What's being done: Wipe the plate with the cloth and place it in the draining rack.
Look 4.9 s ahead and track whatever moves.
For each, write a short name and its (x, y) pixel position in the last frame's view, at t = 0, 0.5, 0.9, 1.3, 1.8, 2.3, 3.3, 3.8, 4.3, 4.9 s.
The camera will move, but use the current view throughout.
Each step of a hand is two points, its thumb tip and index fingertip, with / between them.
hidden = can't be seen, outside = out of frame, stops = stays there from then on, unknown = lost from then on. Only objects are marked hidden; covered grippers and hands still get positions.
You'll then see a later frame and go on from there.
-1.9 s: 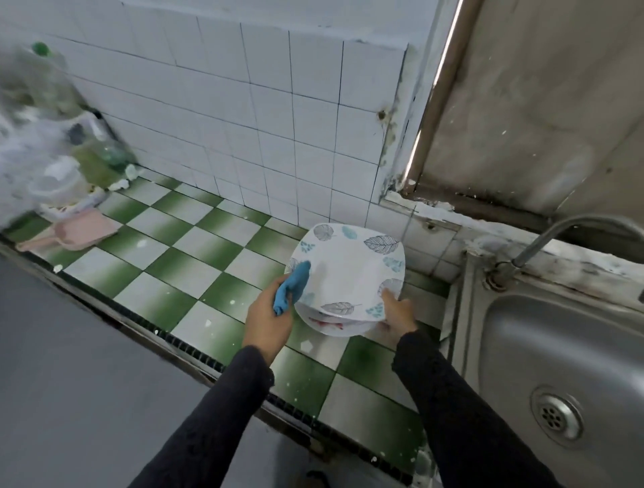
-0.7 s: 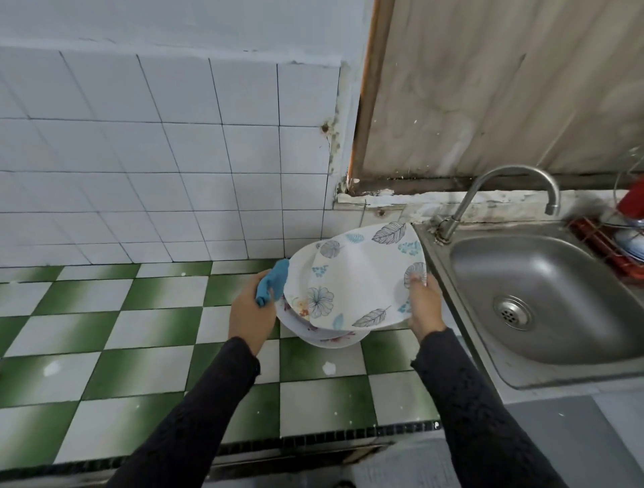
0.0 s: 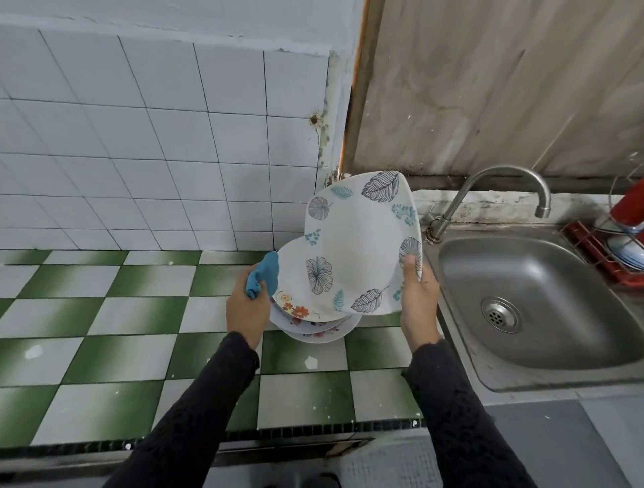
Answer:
square white bowl with leaf pattern: (360, 244) (352, 250) (348, 246) (327, 242) (314, 249) (317, 247) (306, 257) (331, 243) (302, 270) (300, 264)
blue cloth: (263, 275) (315, 275) (322, 259) (357, 244) (335, 236) (306, 243) (341, 232) (284, 257) (281, 214) (312, 215)
left hand: (260, 280)/(258, 273) (340, 289)/(325, 265) (341, 282)/(329, 249) (374, 266)/(361, 234) (362, 250)/(341, 220) (332, 258)/(315, 228) (360, 253)/(354, 221) (300, 277)/(287, 249) (295, 229)/(278, 203) (329, 231)/(316, 201)
right hand: (408, 255)/(398, 252) (394, 260)/(386, 250) (398, 254)/(383, 241) (384, 242)/(363, 234) (370, 240)/(347, 235) (376, 238)/(353, 238) (377, 240)/(347, 239) (392, 233)/(369, 229) (361, 241)/(339, 240) (363, 235)/(339, 236)

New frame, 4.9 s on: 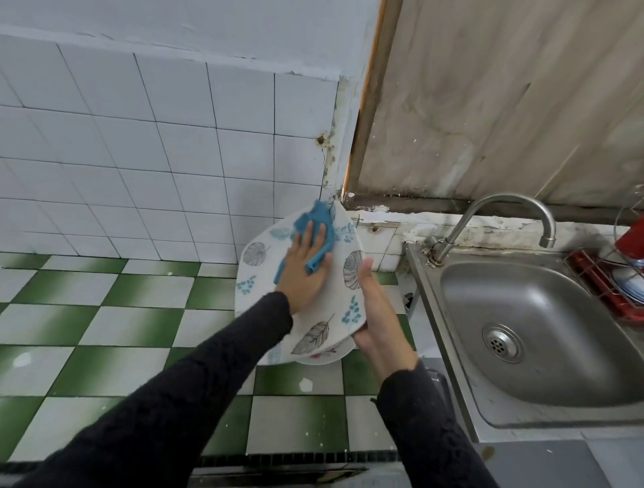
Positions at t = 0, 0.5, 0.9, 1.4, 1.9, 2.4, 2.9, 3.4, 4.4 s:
square white bowl with leaf pattern: (300, 285) (332, 256) (328, 260) (328, 239) (305, 225) (300, 238) (296, 242) (314, 226) (304, 265)
blue cloth: (314, 235) (341, 289) (323, 294) (242, 221) (197, 210) (264, 192) (322, 198) (322, 250) (295, 191)
left hand: (331, 252)/(319, 221) (349, 313)/(352, 282) (316, 315)/(326, 277) (278, 231)/(273, 200) (216, 207)/(211, 203) (287, 211)/(263, 178) (333, 227)/(328, 186) (330, 281)/(334, 239) (303, 200)/(296, 180)
right hand: (365, 260)/(341, 258) (382, 240)/(365, 245) (369, 254)/(365, 252) (398, 241)/(374, 232) (381, 214)/(355, 210) (355, 214)/(330, 213) (346, 215)/(321, 216) (375, 212)/(342, 216) (348, 229)/(329, 235)

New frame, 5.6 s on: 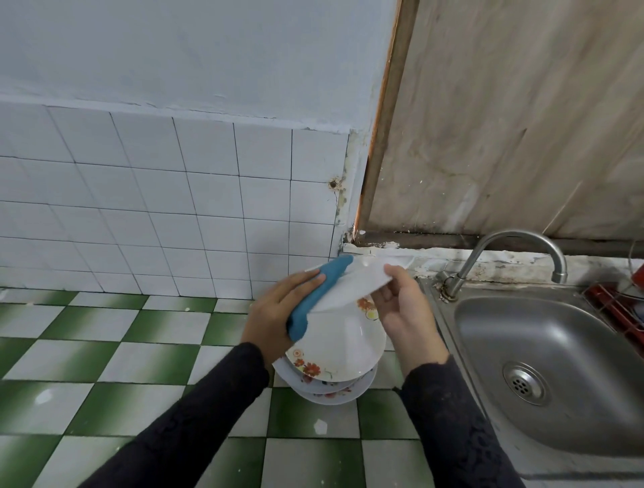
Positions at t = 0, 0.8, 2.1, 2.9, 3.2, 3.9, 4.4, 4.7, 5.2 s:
square white bowl with leaf pattern: (354, 281) (314, 301) (301, 290) (333, 308) (336, 319) (467, 333) outside outside outside
blue cloth: (317, 292) (239, 264) (313, 271) (272, 338) (258, 327) (404, 316) outside outside outside
left hand: (322, 309)/(319, 272) (255, 257)/(252, 245) (328, 303)/(320, 262) (275, 341)/(282, 344) (261, 314)/(267, 331) (412, 321)/(419, 320) outside outside outside
right hand: (377, 267)/(374, 266) (375, 285)/(363, 283) (364, 285)/(340, 282) (351, 314)/(350, 302) (358, 331)/(352, 319) (541, 369)/(530, 348) outside outside outside

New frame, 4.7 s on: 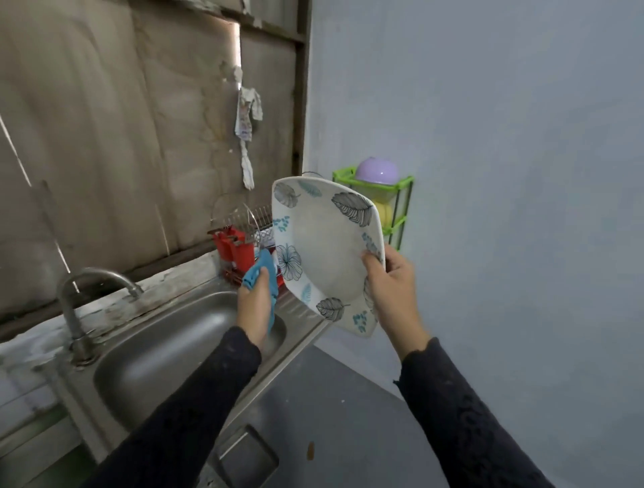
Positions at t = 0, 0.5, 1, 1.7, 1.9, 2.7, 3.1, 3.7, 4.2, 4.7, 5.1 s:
square white bowl with leaf pattern: (327, 255) (359, 203) (335, 177) (310, 176) (301, 181) (307, 178) (308, 177) (308, 177) hidden hidden hidden
blue cloth: (262, 276) (302, 213) (290, 191) (289, 186) (289, 188) (299, 190) (301, 196) (285, 273) (243, 386) outside outside
left hand: (266, 270)/(270, 266) (305, 210)/(307, 212) (295, 188)/(295, 190) (293, 182)/(290, 183) (292, 185)/(291, 184) (297, 183)/(294, 183) (293, 189)/(296, 188) (275, 266)/(274, 264) (229, 383)/(231, 377) outside outside
right hand: (364, 252)/(353, 244) (389, 196)/(382, 188) (361, 170)/(357, 167) (335, 159)/(327, 149) (325, 159)/(315, 149) (327, 157)/(328, 149) (322, 175)/(317, 164) (288, 262)/(276, 255) (253, 343)/(236, 339) (141, 411)/(124, 412) (23, 467)/(17, 467)

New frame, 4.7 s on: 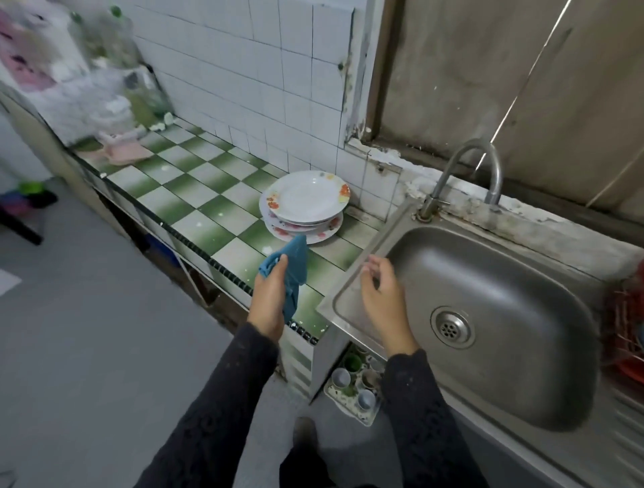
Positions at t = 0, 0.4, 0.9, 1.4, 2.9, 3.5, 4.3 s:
blue cloth: (289, 270) (259, 216) (247, 179) (230, 165) (236, 160) (293, 176) (283, 164)
round white plate with orange flowers: (308, 196) (308, 196) (303, 193) (309, 203) (320, 192) (307, 179) (305, 174)
left hand: (284, 255)/(292, 255) (254, 206)/(262, 204) (243, 169)/(254, 182) (234, 162)/(233, 166) (239, 155)/(247, 160) (291, 191)/(309, 175) (285, 182)/(297, 164)
right hand: (365, 268)/(364, 256) (329, 224)/(332, 222) (304, 191)/(316, 202) (307, 214)/(319, 216) (336, 170)/(341, 179) (316, 189)/(312, 183) (323, 176)/(310, 166)

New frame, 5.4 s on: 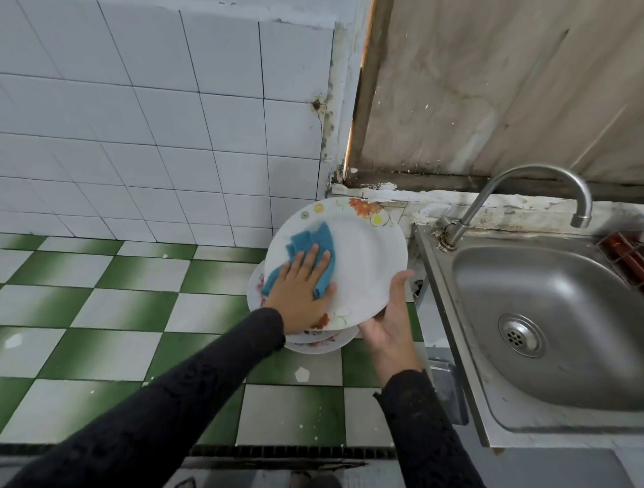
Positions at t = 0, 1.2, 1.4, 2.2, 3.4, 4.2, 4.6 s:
blue cloth: (307, 257) (308, 218) (362, 254) (303, 213) (318, 272) (230, 248) (322, 225)
round white plate with orange flowers: (337, 264) (306, 276) (316, 260) (309, 269) (341, 248) (336, 251) (312, 265)
left hand: (333, 284)/(325, 249) (331, 239)/(318, 210) (378, 280)/(386, 250) (332, 231)/(316, 199) (321, 280)/(328, 252) (241, 245)/(255, 247) (338, 248)/(332, 211)
right hand: (405, 267)/(371, 258) (377, 261)/(342, 251) (392, 260)/(360, 247) (384, 251)/(349, 247) (400, 250)/(374, 247) (405, 253)/(379, 242) (356, 249)/(332, 244)

